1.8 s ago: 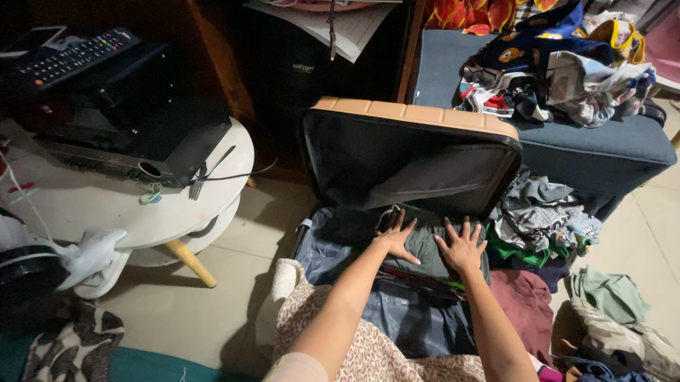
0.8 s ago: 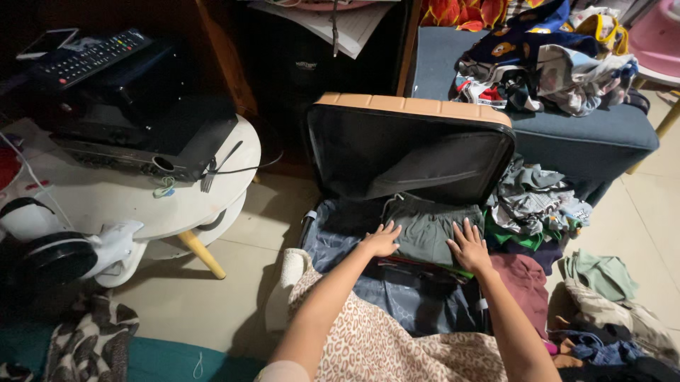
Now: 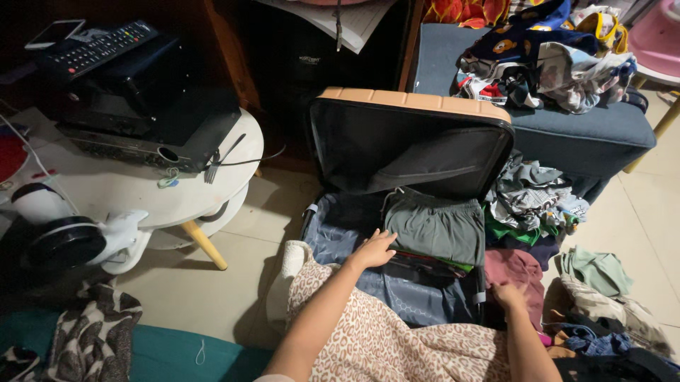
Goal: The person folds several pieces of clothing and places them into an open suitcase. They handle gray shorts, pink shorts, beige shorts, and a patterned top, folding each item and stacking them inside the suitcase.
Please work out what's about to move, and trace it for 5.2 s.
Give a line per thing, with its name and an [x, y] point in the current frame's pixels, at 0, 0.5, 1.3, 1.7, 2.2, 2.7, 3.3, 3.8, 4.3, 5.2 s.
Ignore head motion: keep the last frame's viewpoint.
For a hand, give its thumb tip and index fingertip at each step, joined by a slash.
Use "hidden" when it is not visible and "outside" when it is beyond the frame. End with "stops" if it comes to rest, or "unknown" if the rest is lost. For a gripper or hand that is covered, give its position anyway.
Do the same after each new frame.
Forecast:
pink shorts: [514, 278] [514, 277] [525, 281] [540, 250] [499, 225] [455, 241] [448, 275] [438, 253] [459, 279] [457, 273]
left hand: [394, 254]/[396, 233] [393, 255]/[397, 236] [395, 251]/[398, 237] [396, 247]/[400, 236] [402, 239]/[409, 229] [424, 251]/[400, 208] [444, 283]/[454, 266] [432, 235]/[437, 204] [412, 245]/[440, 229] [399, 228]/[422, 216]
right hand: [490, 278]/[508, 270] [497, 287]/[506, 291] [559, 253]/[564, 260] [597, 227]/[598, 237] [558, 182]/[555, 190] [487, 202]/[489, 209] [460, 220]/[452, 224] [433, 261]/[453, 213] [499, 249]/[492, 228] [501, 252]/[499, 242]

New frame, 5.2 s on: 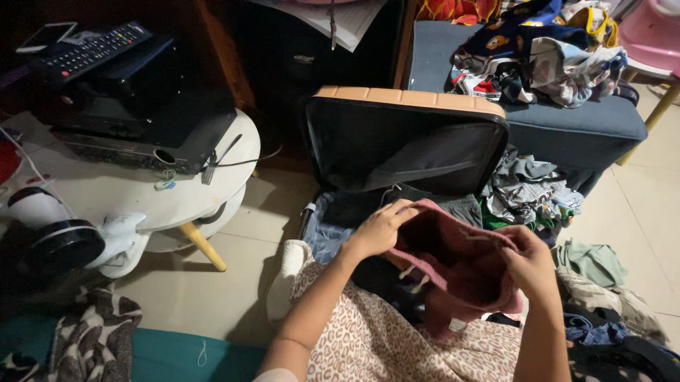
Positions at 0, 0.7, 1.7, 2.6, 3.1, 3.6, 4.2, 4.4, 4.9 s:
pink shorts: [455, 265] [417, 277] [424, 243] [404, 213] [416, 198] [420, 197] [424, 174] [419, 174] [410, 196]
left hand: [396, 223]/[419, 211] [445, 232]/[448, 224] [373, 204]/[384, 198] [372, 165]/[362, 167] [366, 161]/[353, 152] [369, 160]/[373, 148] [365, 119]/[355, 121] [363, 120]/[357, 120] [365, 171]/[362, 162]
right hand: [496, 243]/[495, 234] [445, 239]/[442, 199] [479, 248]/[457, 243] [493, 166]/[492, 165] [506, 167]/[503, 161] [510, 164]/[516, 157] [503, 135]/[511, 129] [499, 137]/[505, 130] [502, 148]/[504, 134]

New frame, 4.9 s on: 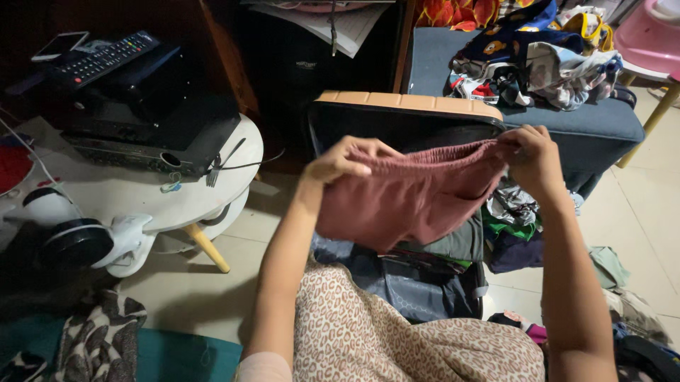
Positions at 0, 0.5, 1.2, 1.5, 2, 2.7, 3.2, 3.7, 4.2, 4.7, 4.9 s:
pink shorts: [409, 198] [416, 240] [423, 234] [402, 232] [398, 228] [411, 214] [428, 222] [419, 211] [420, 223] [404, 226] [393, 229]
left hand: [364, 174]/[361, 166] [413, 226]/[407, 216] [421, 203]/[423, 193] [415, 193]/[413, 183] [417, 180]/[415, 175] [375, 155]/[383, 142] [371, 164]/[372, 155] [354, 170]/[350, 159] [373, 151]/[384, 150] [432, 202]/[438, 170] [424, 192]/[433, 175]
right hand: [499, 151]/[501, 137] [462, 164]/[456, 154] [445, 196]/[434, 192] [444, 212]/[440, 202] [428, 205]/[439, 180] [486, 215]/[479, 207] [505, 203]/[501, 182] [502, 189]/[512, 188] [498, 172]/[495, 162] [443, 188]/[441, 171] [435, 196]/[442, 172]

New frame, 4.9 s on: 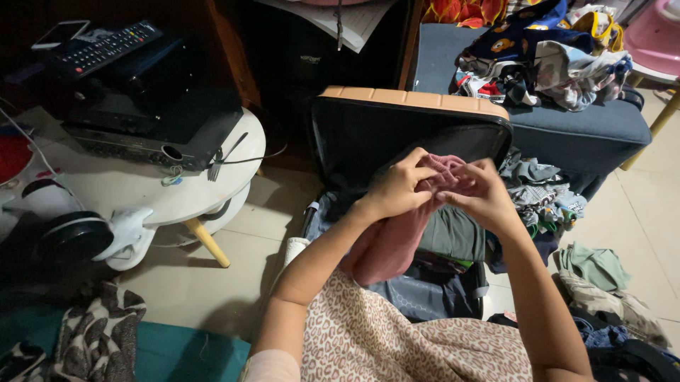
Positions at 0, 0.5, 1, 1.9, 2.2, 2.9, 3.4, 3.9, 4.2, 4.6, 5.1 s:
pink shorts: [398, 228] [420, 218] [427, 220] [419, 227] [425, 227] [424, 220] [417, 222] [415, 228] [410, 234] [409, 234] [408, 217]
left hand: [431, 191]/[441, 175] [411, 176]/[415, 167] [412, 176]/[415, 169] [409, 199]/[407, 181] [398, 215]/[398, 206] [393, 224]/[390, 213] [372, 222]/[375, 203] [387, 228]/[395, 201] [376, 237]/[398, 210] [387, 217]/[404, 189] [382, 172]/[389, 159]
right hand: [442, 196]/[449, 171] [457, 200]/[458, 183] [461, 191]/[478, 170] [458, 206]/[433, 190] [467, 202]/[442, 187] [471, 200]/[448, 183] [476, 201]/[450, 183] [458, 206]/[434, 191] [467, 202]/[445, 182] [460, 179]/[477, 153] [455, 209]/[466, 163]

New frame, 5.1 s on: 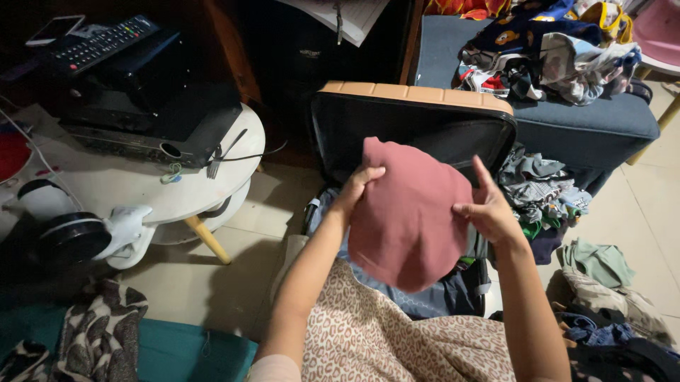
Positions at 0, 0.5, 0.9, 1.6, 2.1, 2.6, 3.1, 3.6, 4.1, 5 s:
pink shorts: [409, 214] [418, 199] [418, 189] [422, 187] [427, 200] [425, 208] [423, 195] [453, 159] [441, 216] [444, 215]
left hand: [383, 169]/[390, 156] [388, 167]/[388, 148] [378, 182]/[382, 152] [380, 163]/[375, 150] [374, 181]/[374, 169] [378, 172]/[377, 167] [385, 174]/[388, 170] [404, 181]/[404, 181] [410, 223]/[399, 211] [406, 223]/[403, 208]
right hand: [457, 206]/[469, 159] [465, 178]/[465, 160] [460, 191]/[459, 162] [471, 173]/[477, 166] [473, 181]/[474, 164] [472, 187]/[469, 163] [482, 189]/[476, 182] [497, 189]/[505, 189] [465, 234]/[473, 239] [413, 244]/[409, 212]

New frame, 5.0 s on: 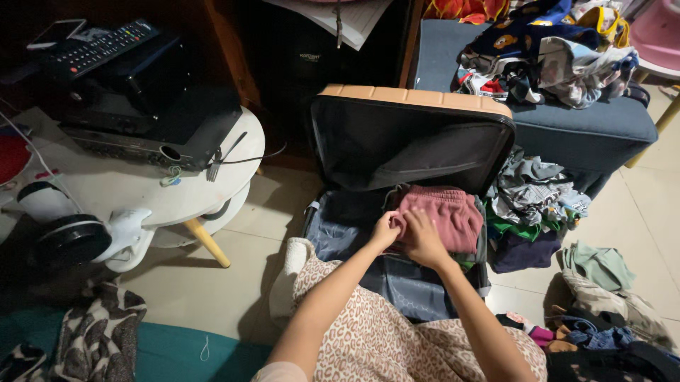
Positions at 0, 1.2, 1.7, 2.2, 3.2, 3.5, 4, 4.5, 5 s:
pink shorts: [441, 218] [448, 207] [423, 209] [429, 225] [431, 220] [441, 204] [437, 217] [440, 219] [433, 216]
left hand: [404, 225]/[401, 210] [411, 224]/[430, 244] [394, 219]/[385, 197] [400, 222]/[384, 207] [396, 218]/[409, 200] [406, 214]/[414, 187] [404, 229]/[397, 196] [440, 212]/[443, 194] [431, 217]/[433, 194]
right hand: [410, 246]/[406, 214] [490, 181]/[485, 179] [464, 213]/[473, 209] [465, 234]/[465, 238] [463, 231]/[458, 212] [471, 222]/[467, 198] [468, 230]/[465, 209] [441, 208]/[451, 191] [429, 214]/[443, 194]

